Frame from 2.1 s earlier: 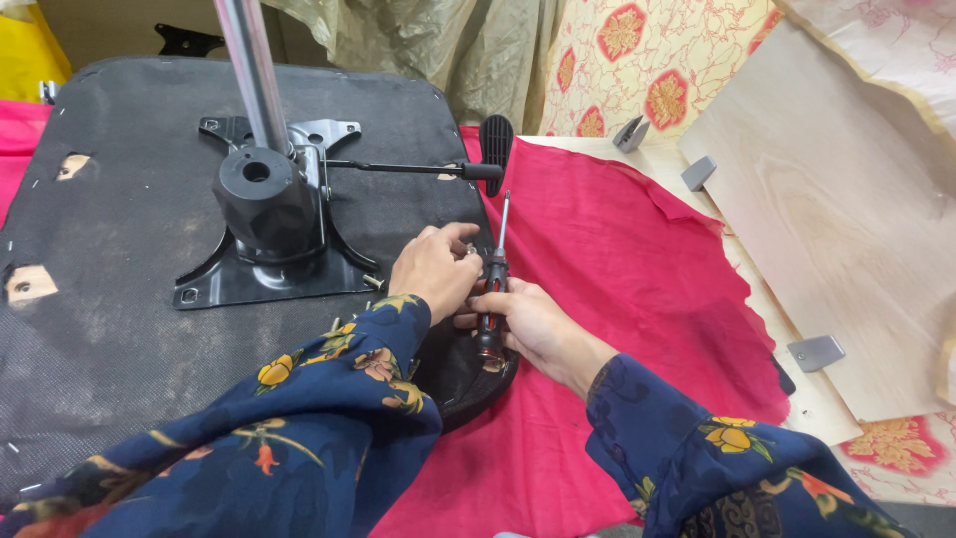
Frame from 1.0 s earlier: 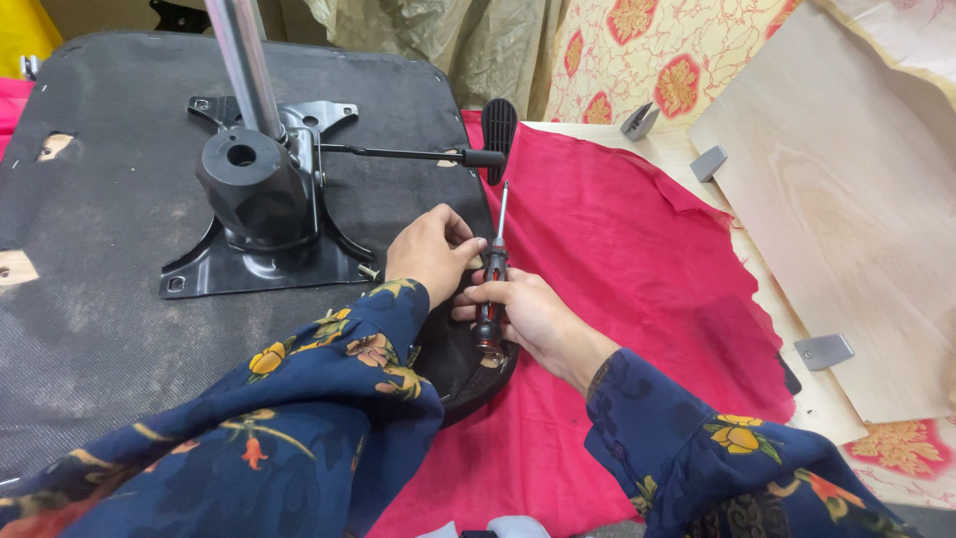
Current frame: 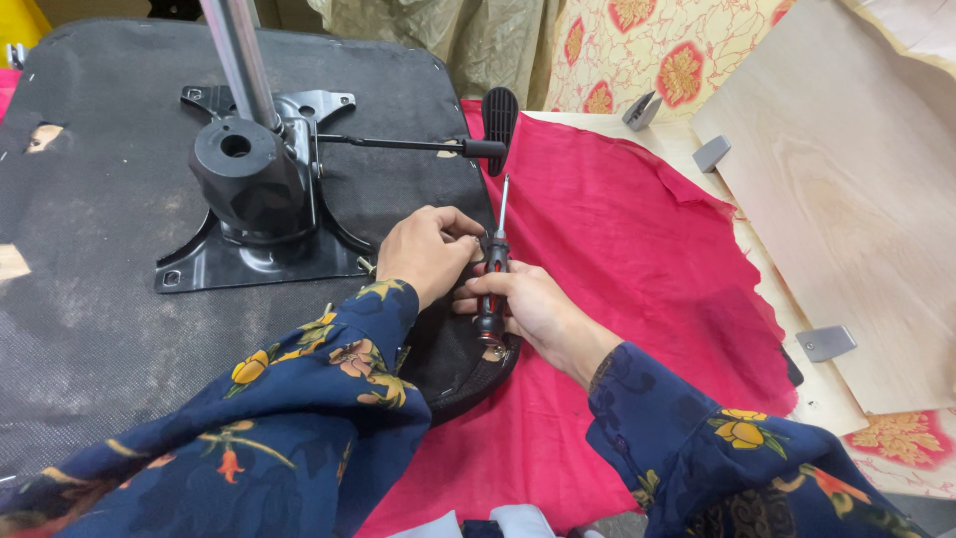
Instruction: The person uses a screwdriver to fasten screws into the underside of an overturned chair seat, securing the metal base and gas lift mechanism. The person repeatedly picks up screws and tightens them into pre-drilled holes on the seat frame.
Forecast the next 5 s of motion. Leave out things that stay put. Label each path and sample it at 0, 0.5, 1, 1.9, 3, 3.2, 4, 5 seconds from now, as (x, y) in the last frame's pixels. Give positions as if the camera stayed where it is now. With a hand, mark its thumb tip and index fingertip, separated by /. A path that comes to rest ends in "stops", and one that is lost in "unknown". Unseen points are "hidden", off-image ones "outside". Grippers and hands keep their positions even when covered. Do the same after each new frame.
left hand: (475, 245)/(476, 234) (479, 241)/(468, 239) (480, 230)/(457, 223) (465, 229)/(466, 221) (476, 230)/(470, 210) (477, 232)/(461, 232) (481, 237)/(462, 233) (475, 236)/(461, 225)

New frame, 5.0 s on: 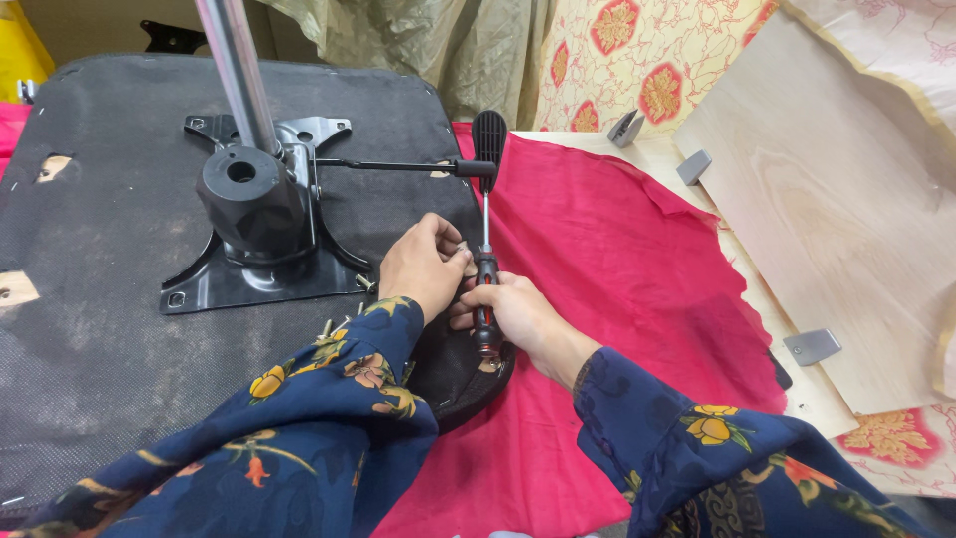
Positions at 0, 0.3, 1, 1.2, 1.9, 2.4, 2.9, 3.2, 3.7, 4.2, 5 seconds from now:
red and black screwdriver: (485, 276) (485, 277) (484, 276) (483, 277) (482, 276) (483, 277) (484, 276) (485, 275) (488, 277) (512, 231) (528, 192)
left hand: (466, 252)/(453, 242) (462, 253)/(453, 252) (472, 252)/(453, 251) (467, 258)/(464, 253) (469, 250)/(448, 249) (467, 259)/(468, 255) (466, 253)/(454, 252) (466, 255)/(467, 234) (459, 257)/(462, 249) stops
right hand: (467, 296)/(464, 290) (467, 295)/(466, 288) (465, 295)/(460, 291) (465, 294)/(455, 292) (465, 295)/(461, 289) (467, 295)/(459, 292) (470, 293)/(463, 291) (470, 293)/(460, 291) (473, 289)/(462, 287) (502, 250)/(505, 261) (527, 181)/(558, 148)

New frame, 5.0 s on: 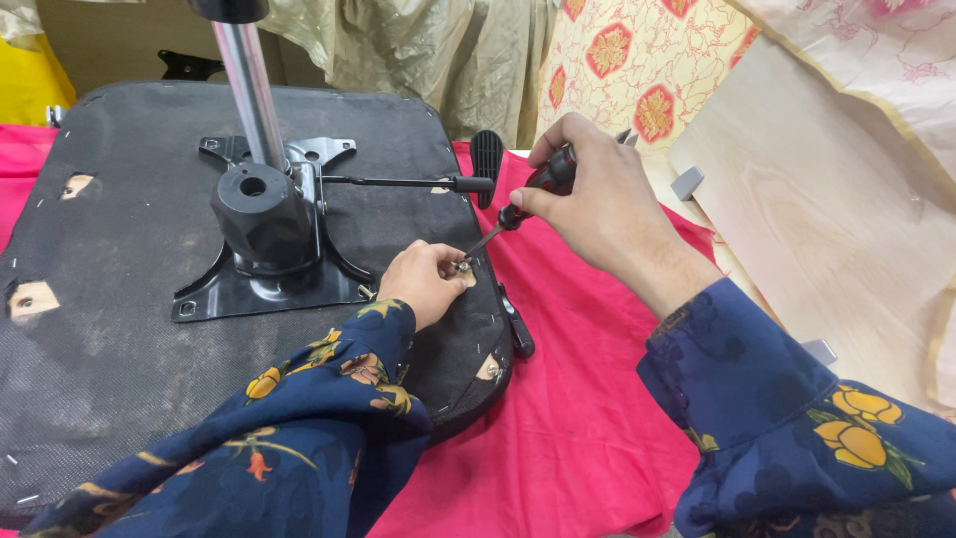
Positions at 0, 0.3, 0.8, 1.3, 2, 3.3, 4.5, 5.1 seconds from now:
red and black screwdriver: (520, 208) (511, 213) (491, 197) (494, 195) (490, 201) (489, 207) (483, 208) (494, 213)
left hand: (469, 283)/(462, 262) (469, 284)/(465, 265) (468, 296)/(454, 253) (471, 304)/(457, 259) (460, 332)/(441, 289) (456, 333)/(441, 296) (442, 325)/(440, 296) (399, 322)/(422, 290)
right hand: (518, 198)/(546, 167) (511, 199)/(538, 163) (490, 141)/(514, 140) (500, 116)/(501, 123) (499, 121)/(478, 106) (502, 119)/(481, 120) (492, 136)/(484, 137) (510, 143)/(496, 145)

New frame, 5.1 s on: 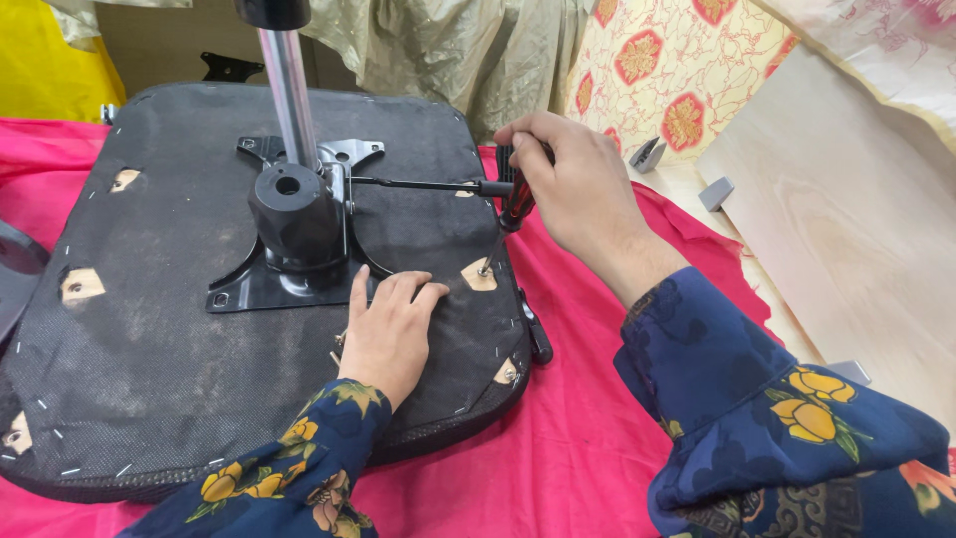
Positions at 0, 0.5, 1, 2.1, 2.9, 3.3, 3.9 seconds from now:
left hand: (417, 316)/(440, 286) (419, 312)/(436, 286) (420, 311)/(434, 285) (414, 314)/(437, 292) (414, 313)/(437, 297) (415, 352)/(405, 312) (401, 329)/(388, 304)
right hand: (532, 144)/(518, 146) (536, 138)/(521, 136) (527, 138)/(517, 141) (519, 142)/(506, 144) (516, 146)/(503, 139) (523, 131)/(503, 114) (513, 143)/(510, 143)

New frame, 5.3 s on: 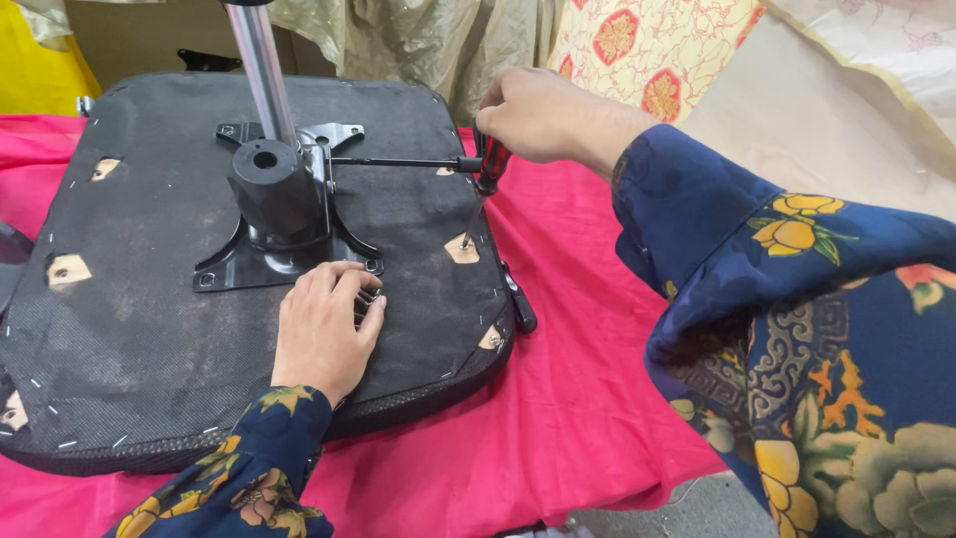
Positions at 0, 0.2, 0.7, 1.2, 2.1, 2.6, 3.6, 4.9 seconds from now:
left hand: (381, 301)/(372, 286) (381, 301)/(374, 285) (384, 307)/(388, 294) (399, 305)/(404, 296) (397, 311)/(379, 287) stops
right hand: (486, 116)/(492, 113) (487, 119)/(497, 123) (489, 130)/(493, 125) (478, 129)/(475, 126) (488, 135)/(486, 115) (487, 135)/(493, 126) (482, 139)/(486, 125) (476, 159)/(481, 127)

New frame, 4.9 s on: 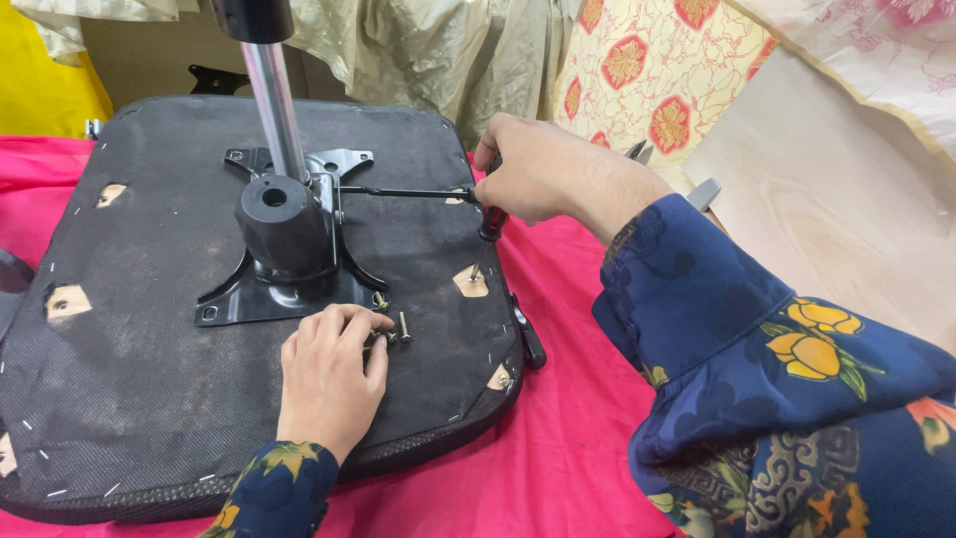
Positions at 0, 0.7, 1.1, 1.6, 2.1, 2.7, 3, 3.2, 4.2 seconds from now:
red and black screwdriver: (493, 220) (497, 222) (511, 227) (522, 225) (518, 223) (518, 228) (516, 226) (519, 221) (516, 234)
right hand: (486, 197)/(491, 163) (493, 201)/(488, 172) (505, 194)/(528, 203) (519, 178)/(531, 172) (521, 176)/(536, 176) (512, 190)/(528, 183) (518, 195)/(528, 187) (517, 177)/(534, 175) (514, 205)/(532, 200)

